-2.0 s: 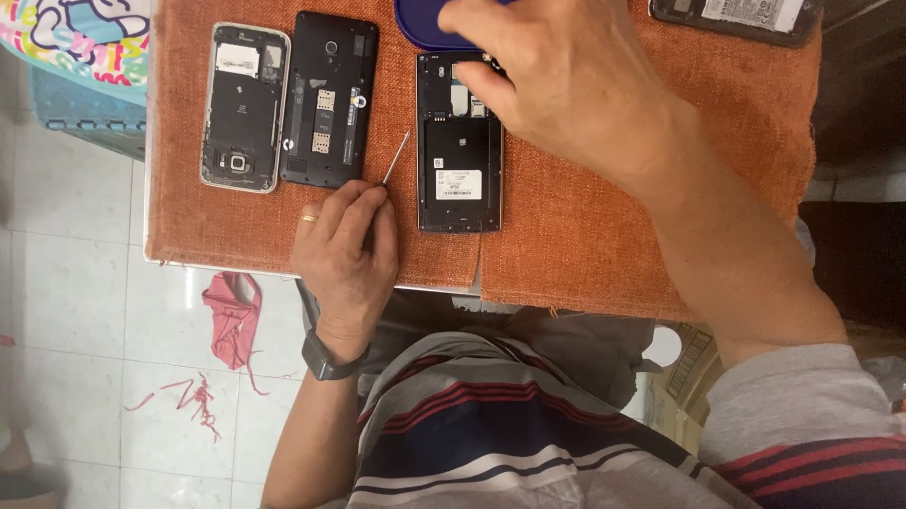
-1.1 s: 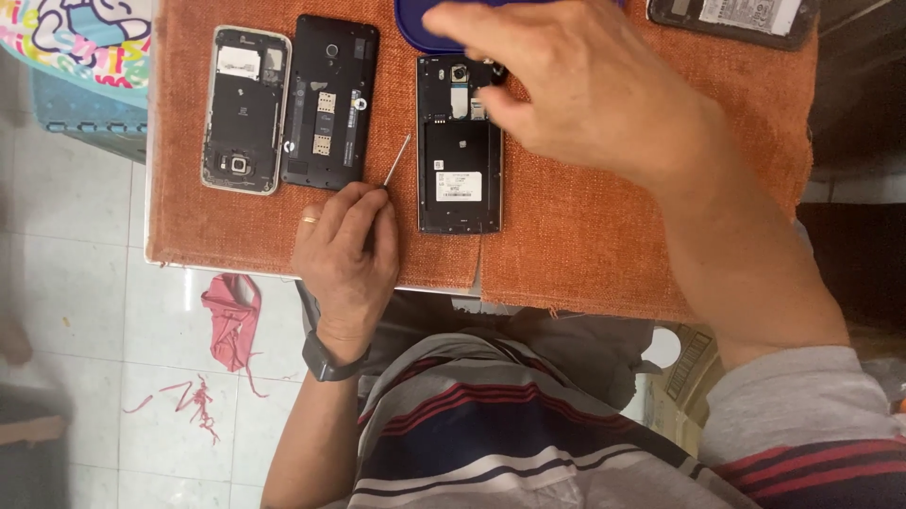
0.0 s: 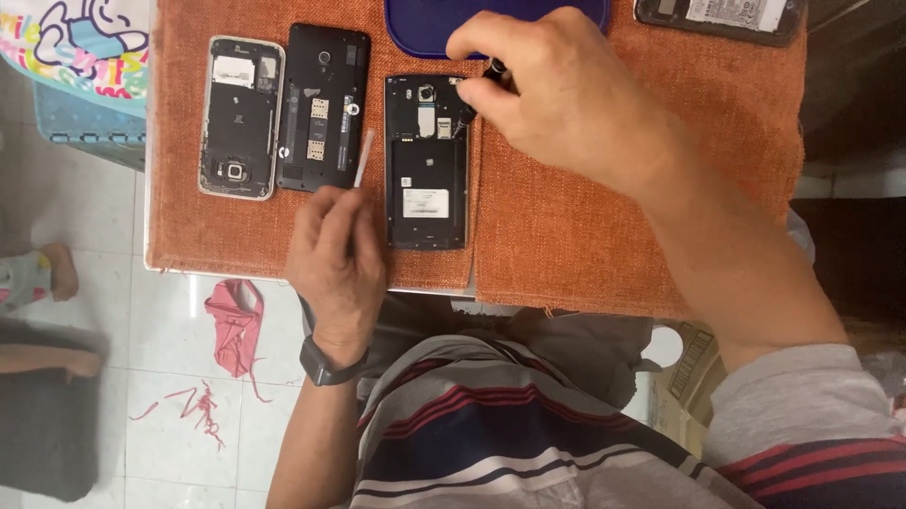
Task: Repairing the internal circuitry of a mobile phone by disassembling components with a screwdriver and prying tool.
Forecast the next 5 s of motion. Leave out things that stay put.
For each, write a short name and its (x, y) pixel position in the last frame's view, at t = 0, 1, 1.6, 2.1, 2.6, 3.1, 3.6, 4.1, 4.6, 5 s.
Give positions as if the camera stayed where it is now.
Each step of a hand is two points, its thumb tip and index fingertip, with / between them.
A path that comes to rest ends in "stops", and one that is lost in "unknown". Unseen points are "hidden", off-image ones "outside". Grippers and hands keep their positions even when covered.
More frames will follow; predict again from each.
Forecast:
black opened phone with white label in battery bay: (428, 163) (424, 147) stops
blue-handled screwdriver: (355, 189) (376, 203) (373, 205) (368, 202) stops
left hand: (360, 203)/(359, 192) (441, 231)/(400, 201) (413, 217)/(398, 209) (399, 214)/(393, 207) (368, 213)/(382, 200) stops
right hand: (470, 77)/(454, 51) (434, 59)/(399, 15) (439, 60)/(413, 35) (439, 65)/(401, 36) (454, 82)/(387, 52) (438, 67)/(391, 41) (439, 64)/(405, 40) (440, 82)/(375, 51) (443, 78)/(393, 47) (451, 85)/(373, 64)

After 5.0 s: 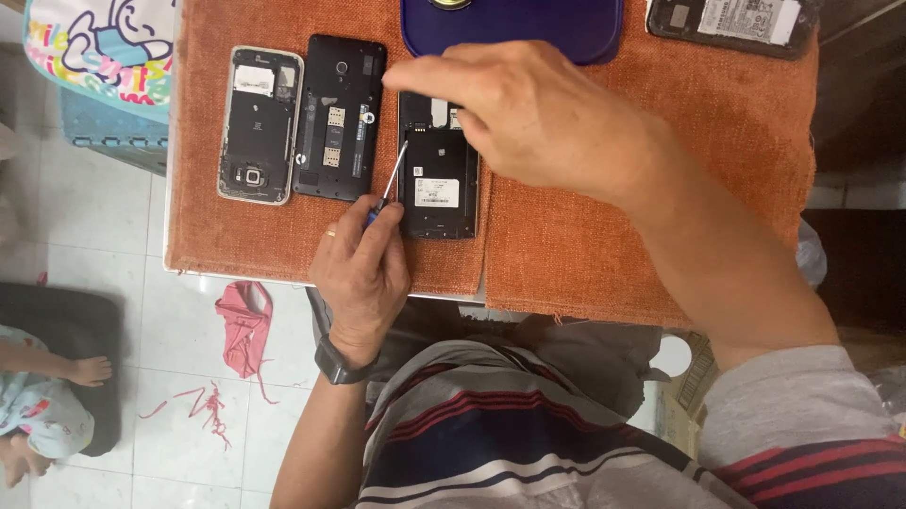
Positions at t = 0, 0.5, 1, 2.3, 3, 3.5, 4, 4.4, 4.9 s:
right hand: (466, 95)/(391, 75) (445, 72)/(424, 59) (450, 84)/(395, 41) (456, 86)/(396, 61) (451, 81)/(408, 59) (452, 94)/(388, 70) (450, 80)/(399, 54) (462, 90)/(390, 48) (459, 88)/(435, 88)

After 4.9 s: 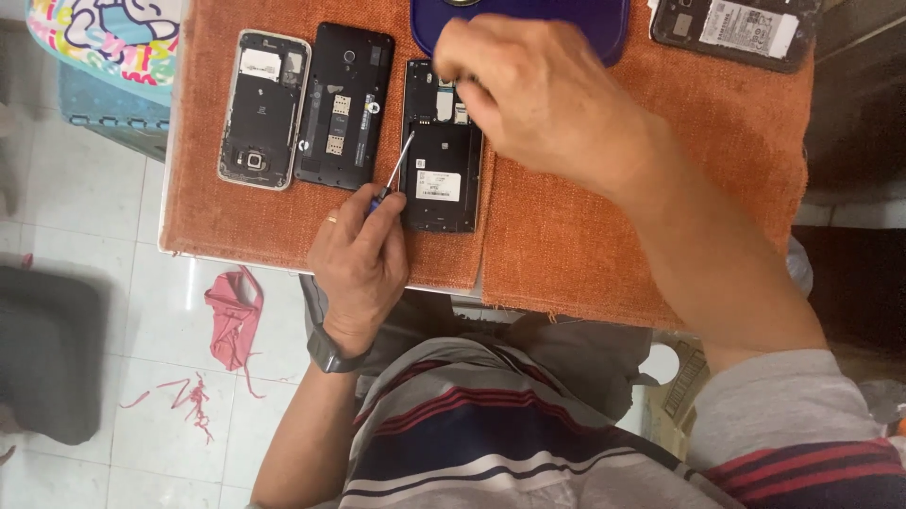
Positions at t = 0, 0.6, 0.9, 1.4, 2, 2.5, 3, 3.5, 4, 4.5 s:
right hand: (469, 81)/(446, 79) (455, 76)/(413, 51) (461, 82)/(407, 52) (442, 78)/(424, 14) (469, 85)/(411, 13) (483, 89)/(405, 22) (487, 77)/(407, 21) (487, 73)/(415, 17) (486, 76)/(413, 19) (486, 67)/(417, 14)

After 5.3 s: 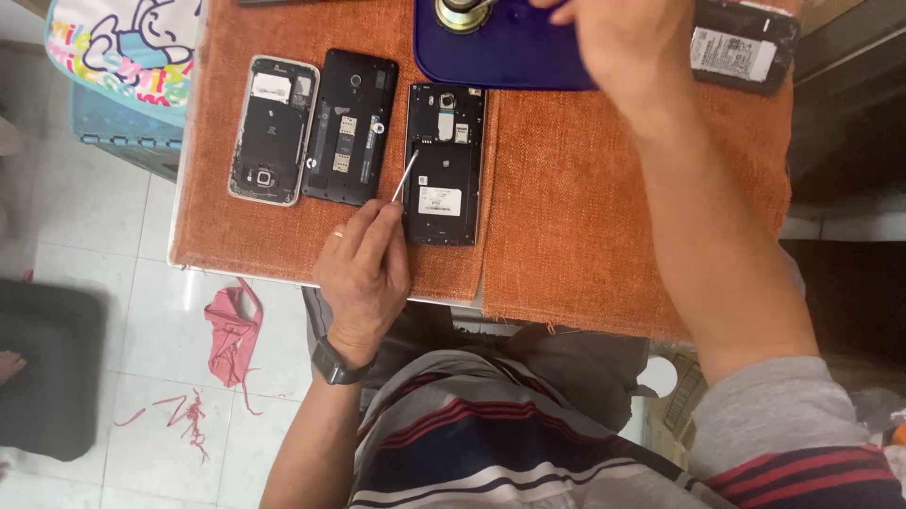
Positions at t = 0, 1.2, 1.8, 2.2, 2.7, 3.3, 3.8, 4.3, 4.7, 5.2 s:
blue-handled screwdriver: (391, 205) (390, 206) (390, 205) (390, 204) (391, 205) (427, 253) (498, 257) (498, 87) stops
left hand: (395, 218)/(398, 205) (395, 219)/(400, 206) (393, 216)/(400, 208) (394, 218)/(400, 207) (394, 219)/(399, 208) (431, 261)/(423, 222) (459, 254)/(469, 225) (435, 227)/(412, 198) (435, 228)/(415, 214) (432, 224)/(414, 215)
right hand: outside/(552, 2) (532, 37)/(542, 20) (539, 51)/(547, 40) (539, 36)/(549, 36) (539, 36)/(545, 36) (471, 274)/(460, 254) (501, 279)/(499, 272) (469, 49)/(514, 72) (483, 57)/(526, 66) (476, 59)/(509, 53)

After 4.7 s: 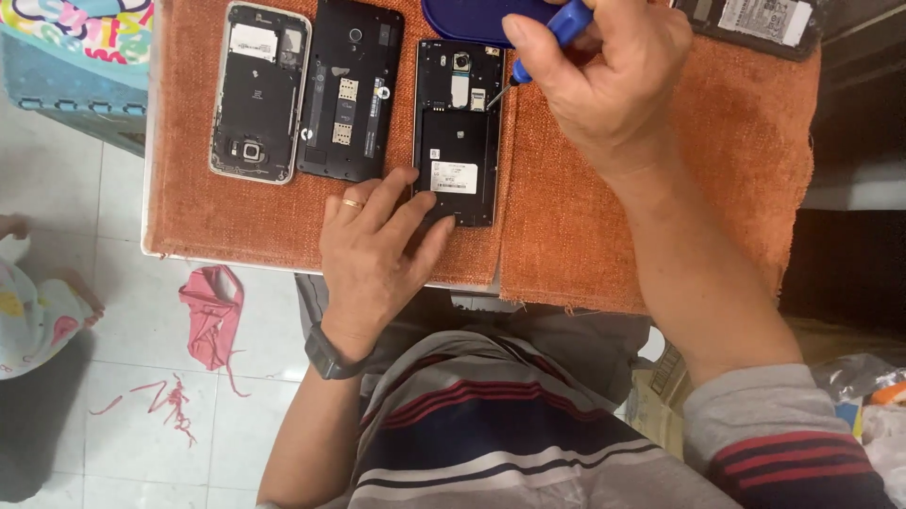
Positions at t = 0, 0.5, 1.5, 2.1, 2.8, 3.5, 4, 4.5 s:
blue-handled screwdriver: (539, 54) (535, 56) (513, 45) (523, 42) (527, 40) (527, 42) (542, 25) outside
left hand: (451, 212)/(429, 198) (447, 209)/(427, 199) (440, 205)/(426, 201) (438, 206)/(424, 202) (438, 206)/(424, 201) (437, 204)/(425, 203) (437, 205)/(426, 202) (509, 16)/outside
right hand: (517, 14)/(564, 26) (508, 17)/(547, 10) (495, 41)/outside (513, 40)/(521, 39) (520, 36)/(530, 45) (512, 40)/(526, 44) (523, 18)/(538, 22) outside

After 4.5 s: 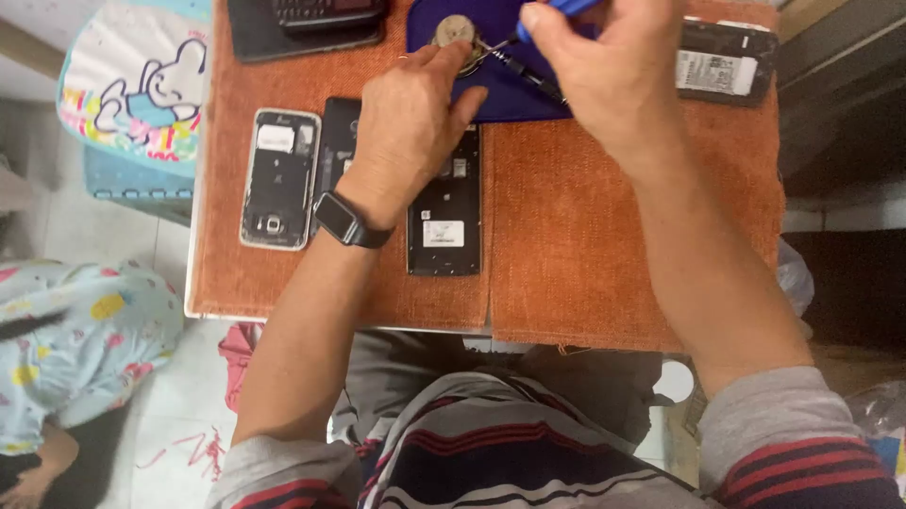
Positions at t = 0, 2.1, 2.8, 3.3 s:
blue-handled screwdriver: (538, 21) hidden (507, 111) (494, 117)
left hand: (479, 96)/(463, 47) (413, 266)/(411, 259) stops

